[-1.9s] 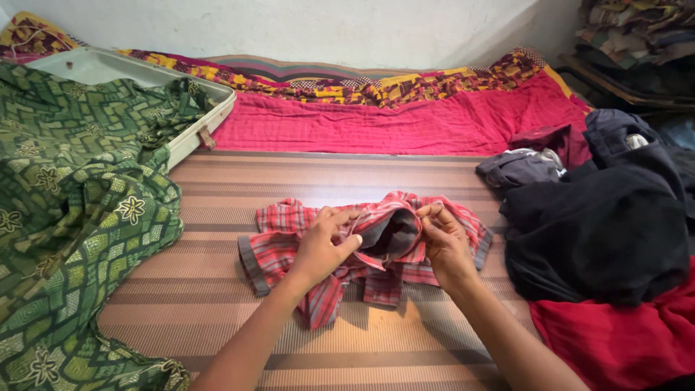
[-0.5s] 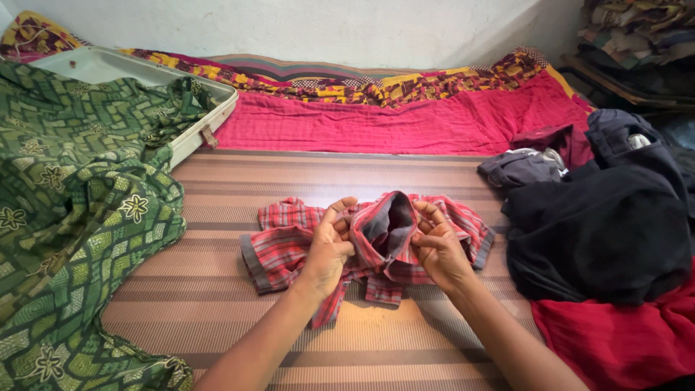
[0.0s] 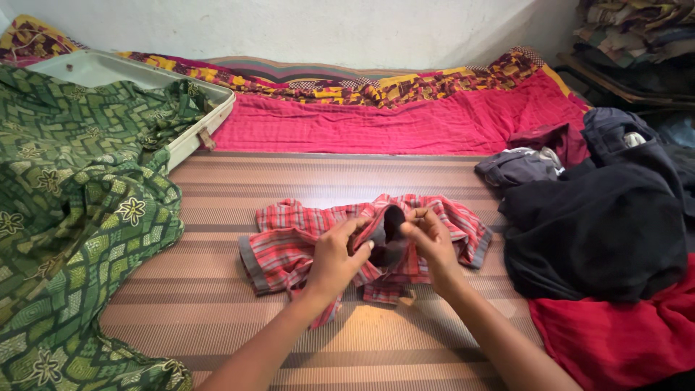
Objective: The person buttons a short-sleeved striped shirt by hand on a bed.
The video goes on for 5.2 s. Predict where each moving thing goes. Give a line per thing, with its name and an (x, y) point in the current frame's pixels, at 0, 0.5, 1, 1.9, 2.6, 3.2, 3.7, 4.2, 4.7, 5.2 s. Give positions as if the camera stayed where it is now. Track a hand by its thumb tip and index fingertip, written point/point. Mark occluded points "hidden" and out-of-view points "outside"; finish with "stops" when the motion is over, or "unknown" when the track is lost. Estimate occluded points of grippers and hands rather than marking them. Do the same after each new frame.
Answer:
red striped short-sleeved shirt: (371, 252) (368, 249) (375, 242) (382, 224) (420, 106) (392, 191) (377, 237) (368, 239) (374, 242) (374, 242)
left hand: (373, 245)/(368, 218) (341, 231)/(354, 212) (349, 231)/(362, 206) (314, 202)/(314, 191) outside unknown
right hand: (407, 229)/(409, 220) (401, 235)/(406, 226) (394, 249)/(408, 188) (465, 192)/(474, 183) outside unknown

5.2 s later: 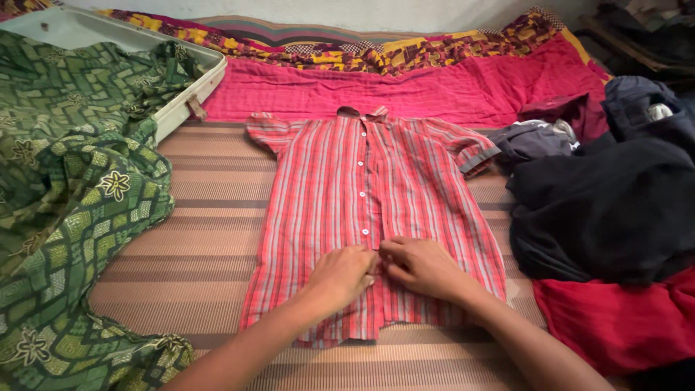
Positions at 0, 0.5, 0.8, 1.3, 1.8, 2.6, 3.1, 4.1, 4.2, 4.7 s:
left hand: (373, 279)/(366, 269) (381, 259)/(377, 257) (383, 261)/(381, 258) (385, 261)/(382, 259) (384, 261)/(383, 260) (383, 256)/(380, 248) stops

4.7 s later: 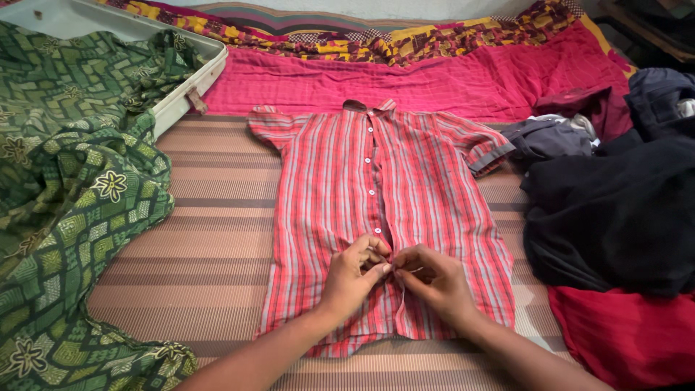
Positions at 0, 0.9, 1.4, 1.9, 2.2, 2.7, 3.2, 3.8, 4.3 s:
left hand: (389, 265)/(385, 253) (385, 266)/(381, 256) (386, 267)/(380, 253) (382, 278)/(376, 233) (374, 241)/(372, 227) (376, 238)/(371, 232) (378, 236)/(374, 235) (382, 233)/(380, 230) (384, 232)/(384, 231)
right hand: (403, 273)/(399, 263) (389, 286)/(391, 258) (391, 279)/(389, 265) (396, 252)/(393, 245) (387, 239)/(376, 222) (394, 236)/(395, 225) (402, 232)/(403, 234) (394, 233)/(393, 232) (394, 233)/(392, 230)

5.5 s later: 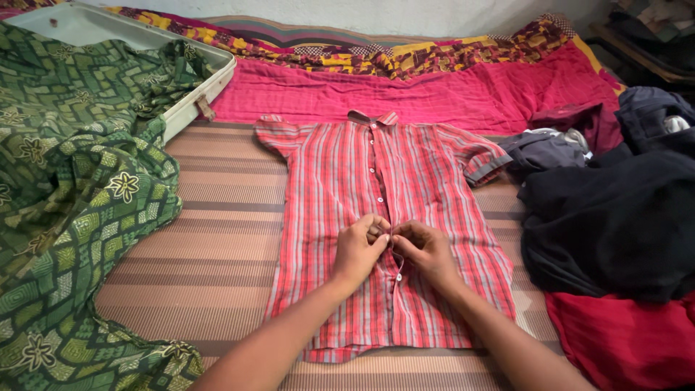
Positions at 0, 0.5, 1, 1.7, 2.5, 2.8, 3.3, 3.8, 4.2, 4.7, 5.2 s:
red striped short-sleeved shirt: (391, 226) (390, 226) (387, 226) (388, 227) (389, 236) (391, 247) (392, 253) stops
left hand: (387, 234)/(387, 228) (384, 232)/(382, 224) (379, 232)/(377, 219) (376, 231)/(371, 213) (375, 276)/(378, 253) (376, 290)/(387, 258) (391, 231)/(381, 224) (390, 236)/(379, 231) (389, 231)/(384, 226) stops
right hand: (397, 238)/(392, 236) (389, 244)/(392, 237) (389, 241)/(387, 236) (397, 236)/(389, 228) (392, 215)/(382, 203) (389, 219)/(396, 213) (404, 235)/(399, 223) (401, 231)/(403, 227) (400, 233)/(399, 227) (398, 232)/(396, 226) (404, 228)/(398, 223)

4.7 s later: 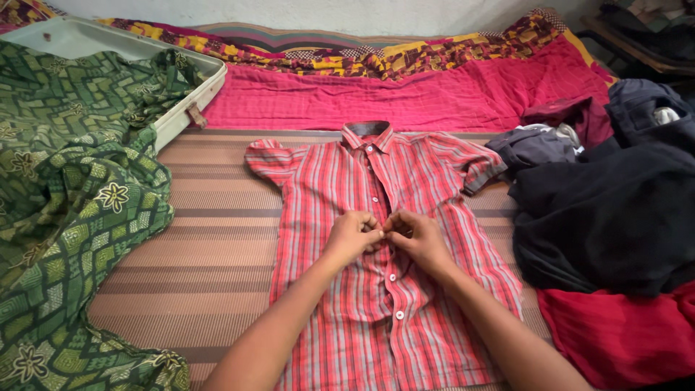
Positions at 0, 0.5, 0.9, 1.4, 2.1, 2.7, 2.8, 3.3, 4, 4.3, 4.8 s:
left hand: (383, 231)/(380, 232) (383, 229)/(382, 230) (383, 228)/(381, 224) (384, 225)/(381, 222) (377, 223)/(373, 208) (372, 230)/(367, 197) (373, 230)/(366, 197) (380, 258)/(377, 222) (377, 190)/(371, 190) (379, 202)/(377, 198) (382, 198)/(378, 195)
right hand: (390, 233)/(389, 228) (397, 229)/(391, 225) (387, 233)/(389, 208) (385, 237)/(387, 209) (386, 234)/(384, 226) (404, 234)/(405, 202) (409, 239)/(410, 206) (395, 205)/(388, 195) (395, 203)/(397, 204) (394, 199)/(400, 199) (389, 199)/(394, 196)

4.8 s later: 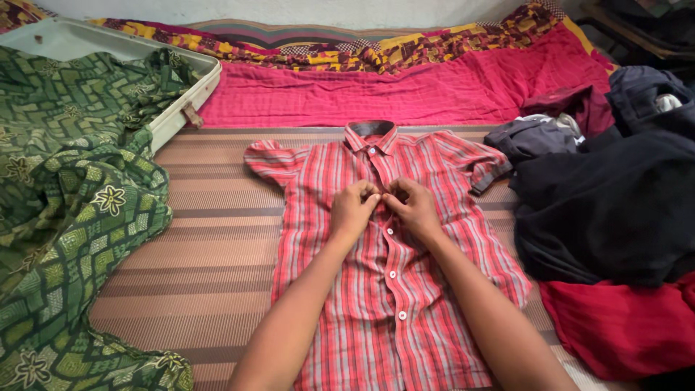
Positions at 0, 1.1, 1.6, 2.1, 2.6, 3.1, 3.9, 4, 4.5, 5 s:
left hand: (378, 194)/(374, 191) (375, 194)/(376, 192) (373, 193)/(372, 188) (372, 193)/(371, 182) (373, 190)/(369, 180) (370, 191)/(365, 180) (381, 197)/(377, 196) (372, 189)/(368, 196) (365, 162)/(362, 160) (372, 169)/(365, 166)
right hand: (385, 195)/(390, 192) (384, 198)/(384, 192) (387, 196)/(382, 193) (381, 196)/(383, 191) (377, 200)/(382, 193) (378, 198)/(381, 196) (374, 178)/(385, 174) (380, 179)/(386, 178) (385, 173)/(384, 166) (385, 167)/(382, 168)

